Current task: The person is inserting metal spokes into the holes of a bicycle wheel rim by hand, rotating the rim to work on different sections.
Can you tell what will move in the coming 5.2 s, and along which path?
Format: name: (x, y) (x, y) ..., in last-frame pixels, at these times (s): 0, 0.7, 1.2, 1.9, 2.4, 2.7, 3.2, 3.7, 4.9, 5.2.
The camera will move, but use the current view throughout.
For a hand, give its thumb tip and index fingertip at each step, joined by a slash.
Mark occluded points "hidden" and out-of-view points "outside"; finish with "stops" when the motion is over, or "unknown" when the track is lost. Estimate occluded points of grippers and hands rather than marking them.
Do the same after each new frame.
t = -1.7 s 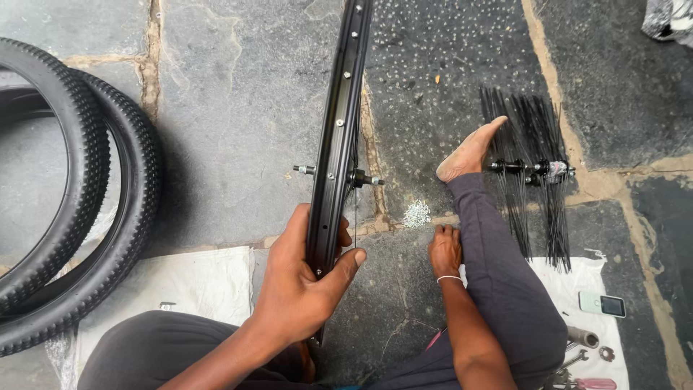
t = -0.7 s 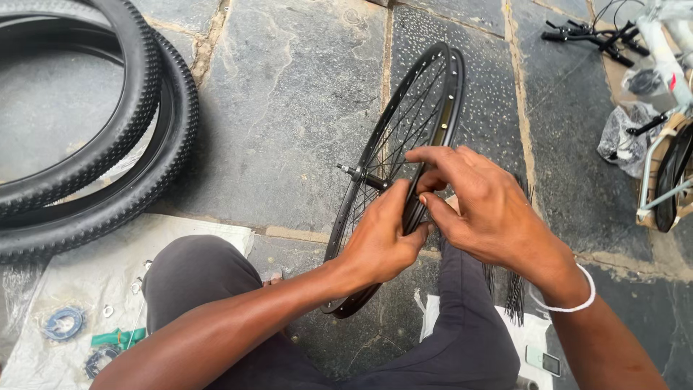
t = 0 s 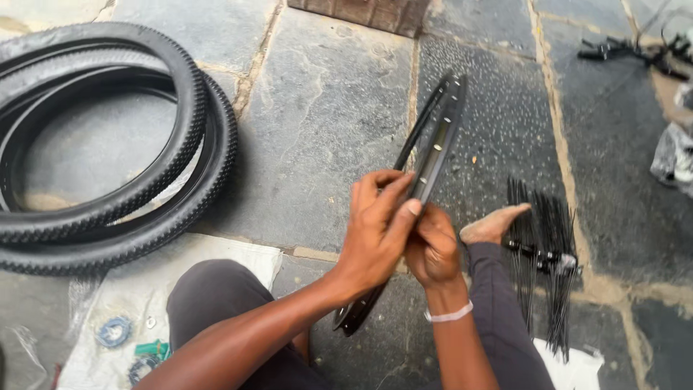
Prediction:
black spoked bicycle wheel: (409, 190) (401, 188) (401, 188) (401, 180) (415, 170) (409, 194) (398, 191) (400, 191) (408, 192) (407, 185)
left hand: (414, 203)/(410, 175) (395, 197)/(396, 168) (394, 197)/(395, 169) (396, 190)/(372, 144) (436, 218)/(427, 181) (430, 241)/(411, 209) (412, 259)/(390, 235) (419, 250)/(403, 218) (451, 253)/(431, 229) (408, 203)/(400, 176)
right hand: (418, 218)/(402, 199) (401, 210)/(384, 187) (394, 219)/(388, 181) (403, 187)/(405, 166) (407, 193)/(418, 173) (430, 277)/(441, 274) (437, 278)/(441, 274) (435, 268)/(442, 269) (438, 231)/(453, 191) (420, 212)/(400, 204)

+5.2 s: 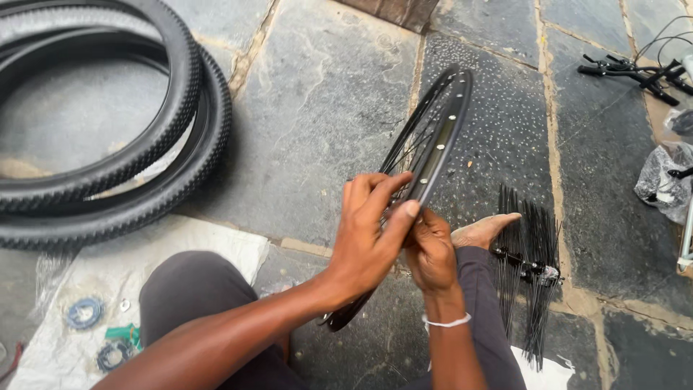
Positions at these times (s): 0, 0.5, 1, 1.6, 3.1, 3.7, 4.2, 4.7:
black spoked bicycle wheel: (409, 186) (401, 183) (397, 185) (392, 174) (363, 182) (362, 177) (386, 184) (400, 180)
left hand: (410, 206)/(404, 177) (397, 200)/(397, 167) (394, 196)/(394, 163) (372, 188)/(350, 209) (381, 259)/(362, 231) (372, 242)/(354, 213) (386, 251)/(384, 215) (374, 256)/(362, 227)
right hand: (418, 215)/(399, 205) (403, 206)/(389, 185) (396, 220)/(388, 182) (434, 183)/(426, 182) (362, 213)/(372, 215) (359, 224)/(372, 214) (374, 231)/(372, 213) (429, 271)/(441, 264)

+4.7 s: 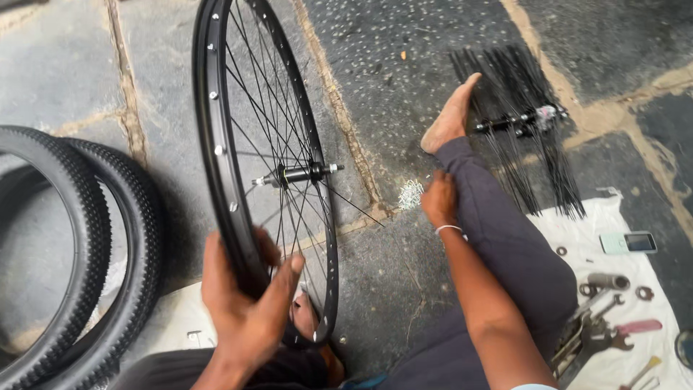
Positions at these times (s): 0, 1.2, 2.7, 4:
black spoked bicycle wheel: (273, 168) (278, 181) (286, 173) (298, 134)
left hand: (297, 260)/(263, 244) (332, 221)/(313, 212) (271, 192)/(262, 155) (325, 193)/(307, 153)
right hand: (427, 188)/(434, 174) (306, 221)/(279, 192) (306, 174)/(283, 168) (325, 168)/(319, 133)

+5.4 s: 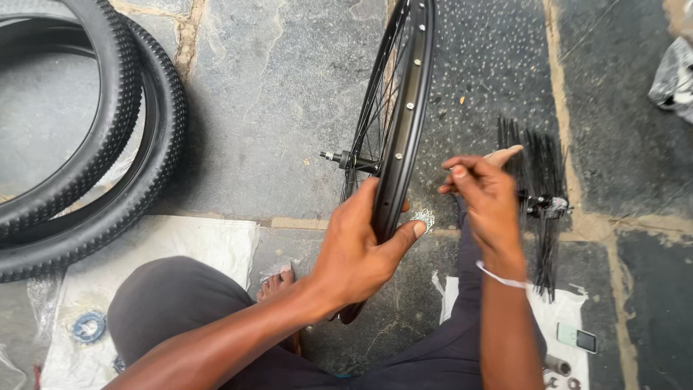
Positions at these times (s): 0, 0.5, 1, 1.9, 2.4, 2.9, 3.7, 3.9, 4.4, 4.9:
black spoked bicycle wheel: (388, 157) (384, 168) (378, 161) (374, 158) (373, 157) (379, 143) (348, 141) (351, 141) (377, 155) (368, 161)
small silver spoke nipple: (447, 167) (418, 211) hidden hidden hidden hidden hidden hidden hidden hidden
left hand: (422, 225)/(398, 208) (435, 224)/(422, 202) (413, 193)/(403, 184) (369, 181)/(365, 141) (348, 183)/(344, 140) (376, 221)/(346, 201) (374, 212)/(348, 177) (371, 216)/(349, 181) (376, 222)/(354, 200) (373, 238)/(349, 230)
right hand: (456, 174)/(447, 170) (424, 211)/(414, 174) (460, 172)/(460, 162) (378, 181)/(360, 156) (375, 192)/(362, 153) (397, 146)/(389, 127) (355, 172)/(360, 181) (355, 185)/(358, 190) (411, 214)/(417, 210) (422, 227)/(430, 225)

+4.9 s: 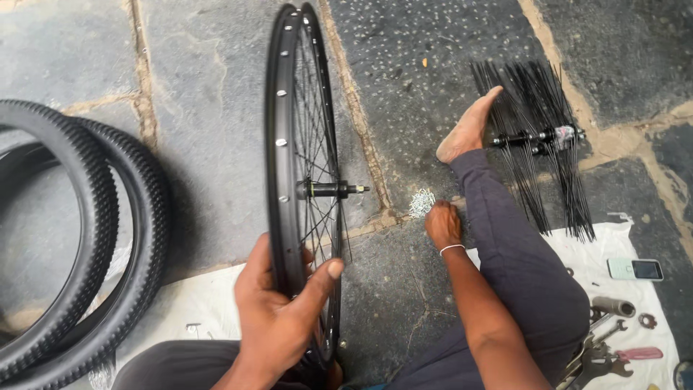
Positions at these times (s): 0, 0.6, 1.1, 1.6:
black spoked bicycle wheel: (305, 186) (315, 200) (300, 210) (306, 202)
small silver spoke nipple: hidden (359, 207) (328, 228) (337, 211)
left hand: (335, 262)/(310, 261) (369, 239)/(340, 224) (366, 234)/(347, 220) (354, 218)/(347, 225)
right hand: (428, 206)/(436, 201) (365, 207)/(354, 198) (336, 228)/(302, 180) (349, 184)/(349, 141)

